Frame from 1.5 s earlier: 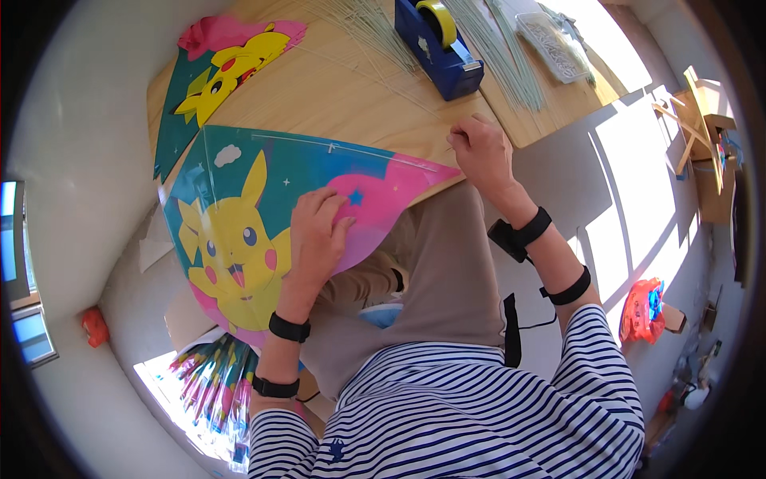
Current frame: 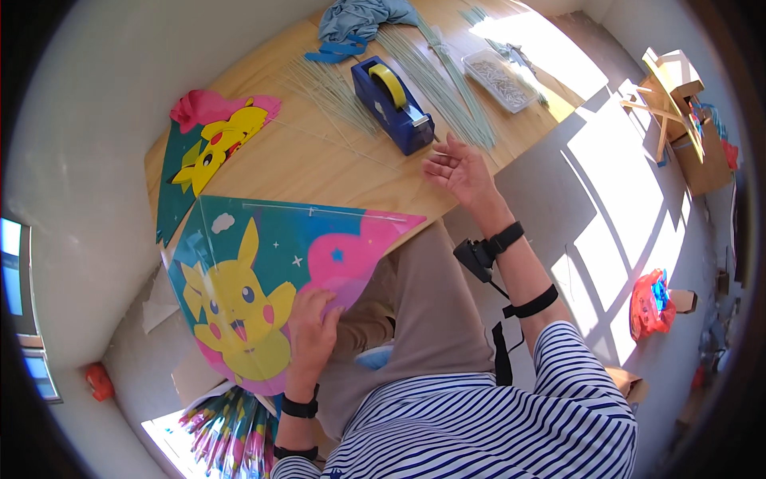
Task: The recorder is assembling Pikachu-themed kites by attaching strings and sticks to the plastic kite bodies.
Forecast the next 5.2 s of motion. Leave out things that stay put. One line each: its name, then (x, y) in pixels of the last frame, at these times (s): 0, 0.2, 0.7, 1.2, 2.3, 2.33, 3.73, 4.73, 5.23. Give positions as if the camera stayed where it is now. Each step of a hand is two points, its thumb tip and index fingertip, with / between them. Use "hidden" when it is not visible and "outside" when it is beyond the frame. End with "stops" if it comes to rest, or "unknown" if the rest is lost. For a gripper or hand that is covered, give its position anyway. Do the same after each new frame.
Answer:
Pikachu plastic kite sheet: hidden (268, 272) (267, 274) (250, 282) (251, 283) (251, 283) (259, 277) (266, 275) (267, 275)
piece of clear tape: hidden hidden (446, 146) (321, 203) (325, 208) (325, 208) hidden hidden hidden
right hand: (447, 143)/(439, 148) (436, 135)/(431, 140) (445, 151)/(446, 154) (331, 201)/(333, 202) (328, 199)/(331, 195) (327, 199)/(332, 195) (342, 173)/(347, 168) (432, 125)/(432, 131) (434, 133)/(430, 135)

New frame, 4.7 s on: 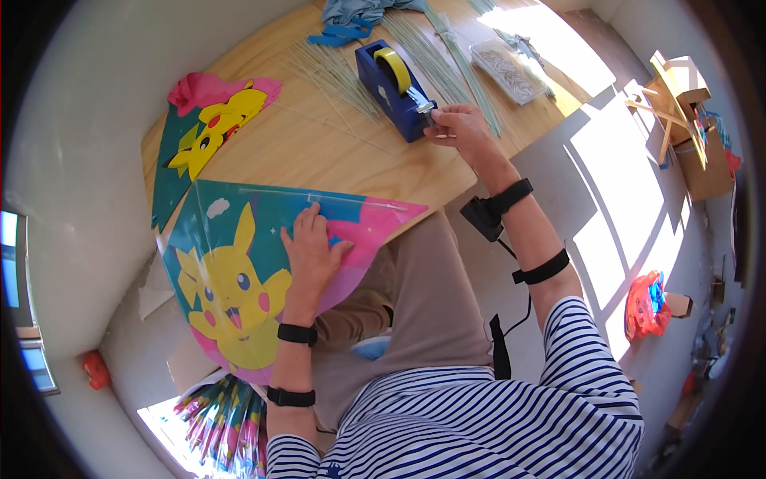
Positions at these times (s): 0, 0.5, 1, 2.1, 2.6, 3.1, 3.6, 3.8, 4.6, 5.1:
Pikachu plastic kite sheet: (261, 263) (261, 263) (262, 263) (242, 273) (243, 272) (246, 272) (249, 264) (260, 259) (259, 258) (258, 233)
thin kite stick with connector: (321, 198) (321, 198) (321, 198) (321, 198) (321, 198) (321, 198) (321, 198) (321, 198) (321, 198) (315, 156)
piece of clear tape: (425, 109) (428, 118) (430, 121) (311, 189) (312, 190) (318, 190) hidden hidden hidden hidden
right hand: (435, 112)/(433, 118) (436, 120)/(432, 123) (433, 123)/(432, 122) (313, 182)/(316, 181) (313, 182)/(316, 183) (312, 174)/(319, 165) (308, 190)/(308, 185) (303, 194)/(302, 188) (390, 163)/(389, 157) (430, 173)/(428, 166)

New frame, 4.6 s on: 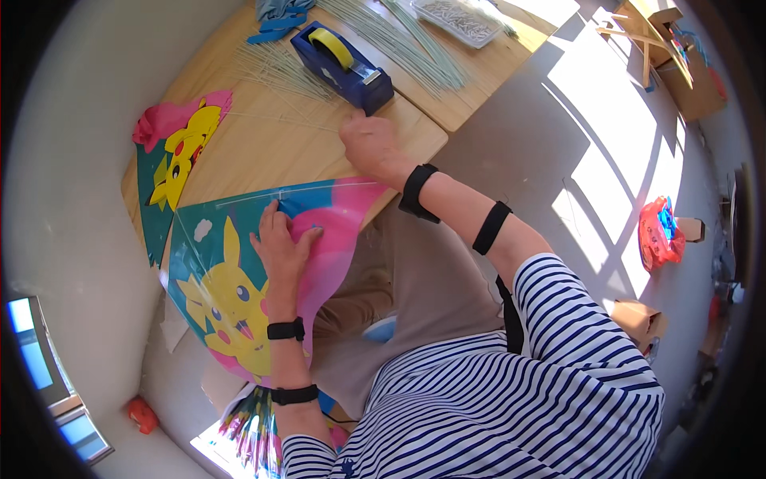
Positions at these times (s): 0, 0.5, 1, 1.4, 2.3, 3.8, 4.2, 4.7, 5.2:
Pikachu plastic kite sheet: (249, 269) (242, 244) (242, 247) (239, 248) (240, 259) (237, 283) (233, 280) (237, 284) (247, 284)
thin kite stick with connector: (287, 193) (278, 155) (281, 154) (281, 154) (281, 154) (281, 154) (281, 154) (281, 154) (292, 156)
piece of clear tape: hidden hidden hidden (378, 68) (395, 106) (328, 136) (309, 141) hidden hidden
left hand: (315, 230)/(288, 225) (305, 189)/(280, 187) (292, 300)/(262, 280) (298, 301)/(264, 277) (299, 300)/(266, 276) (307, 297)/(272, 274) (308, 300)/(272, 276) (304, 303)/(274, 281) (251, 324)/(226, 315)
right hand: (357, 140)/(354, 135) (399, 141)/(395, 135) (384, 115)/(390, 109) (384, 93)/(386, 87) (402, 129)/(399, 122) (334, 133)/(335, 130) (307, 127)/(306, 121) (357, 139)/(359, 128) (365, 133)/(366, 120)

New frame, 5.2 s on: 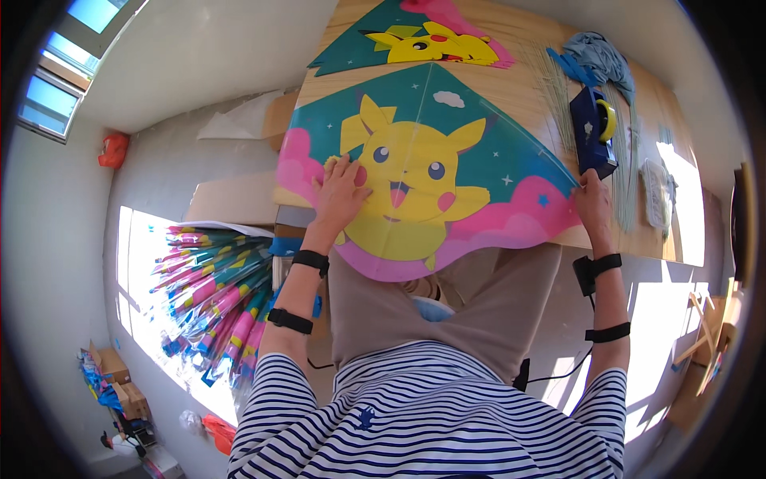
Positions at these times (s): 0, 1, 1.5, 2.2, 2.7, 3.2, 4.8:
Pikachu plastic kite sheet: (413, 168) (418, 120) (436, 116) (449, 123) (449, 124) (451, 117) (449, 125)
left hand: (366, 191)/(357, 162) (496, 183)/(498, 154) (473, 141)/(473, 112) (415, 162)/(421, 139) (417, 179)/(421, 151) (419, 190)/(422, 164) (381, 188)/(388, 167)
right hand: (576, 190)/(584, 186) (435, 52)/(437, 27) (505, 180)/(518, 159) (535, 214)/(546, 192) (537, 217)/(549, 191) (536, 218)/(549, 191) (555, 157)/(562, 158)

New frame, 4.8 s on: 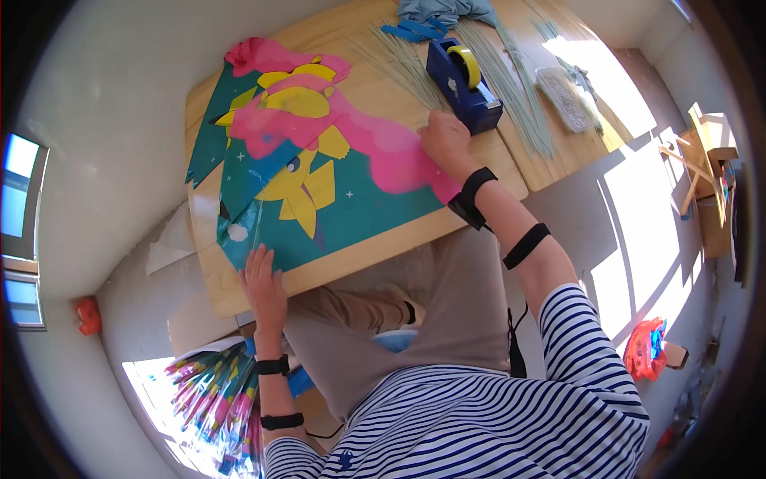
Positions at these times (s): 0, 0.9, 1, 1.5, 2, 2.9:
thin kite stick with connector: hidden (352, 248) (354, 250) (348, 251) (383, 219) (388, 214)
left hand: (275, 275)/(269, 254) (322, 265)/(323, 247) (325, 263)/(327, 252) (330, 262)/(330, 258) (367, 228)/(366, 225) (363, 226)/(362, 224)
right hand: (424, 134)/(433, 129) (440, 241)/(443, 236) (439, 242)/(442, 237) (436, 230)/(436, 228) (475, 192)/(471, 185) (482, 208)/(480, 190)

